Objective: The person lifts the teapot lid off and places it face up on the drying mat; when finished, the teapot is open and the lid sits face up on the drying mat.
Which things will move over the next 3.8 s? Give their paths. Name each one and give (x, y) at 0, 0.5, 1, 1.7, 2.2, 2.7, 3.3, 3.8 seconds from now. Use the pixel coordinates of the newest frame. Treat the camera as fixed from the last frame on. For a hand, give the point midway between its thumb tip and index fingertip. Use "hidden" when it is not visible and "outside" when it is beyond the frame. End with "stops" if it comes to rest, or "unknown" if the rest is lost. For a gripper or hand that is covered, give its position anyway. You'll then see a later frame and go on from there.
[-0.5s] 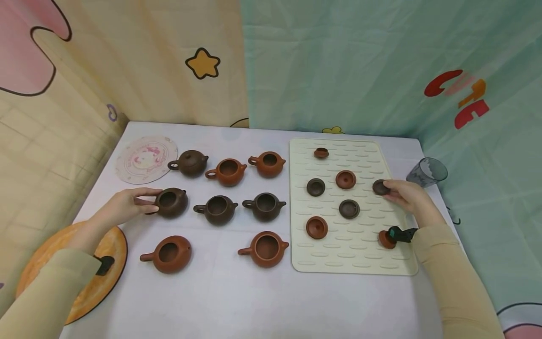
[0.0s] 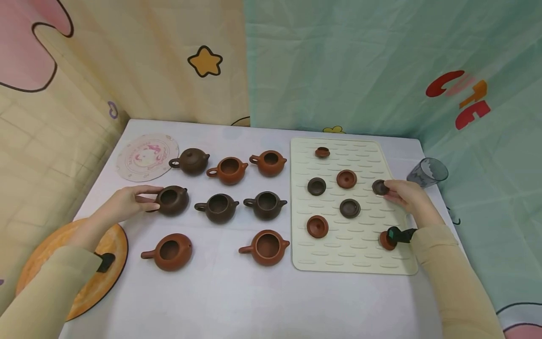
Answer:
dark brown teapot lid: (193, 156) (193, 156) (193, 156) (193, 156) (187, 160) (184, 159) (257, 120) (354, 137)
left hand: (158, 199) (156, 185) (173, 154) (175, 157) stops

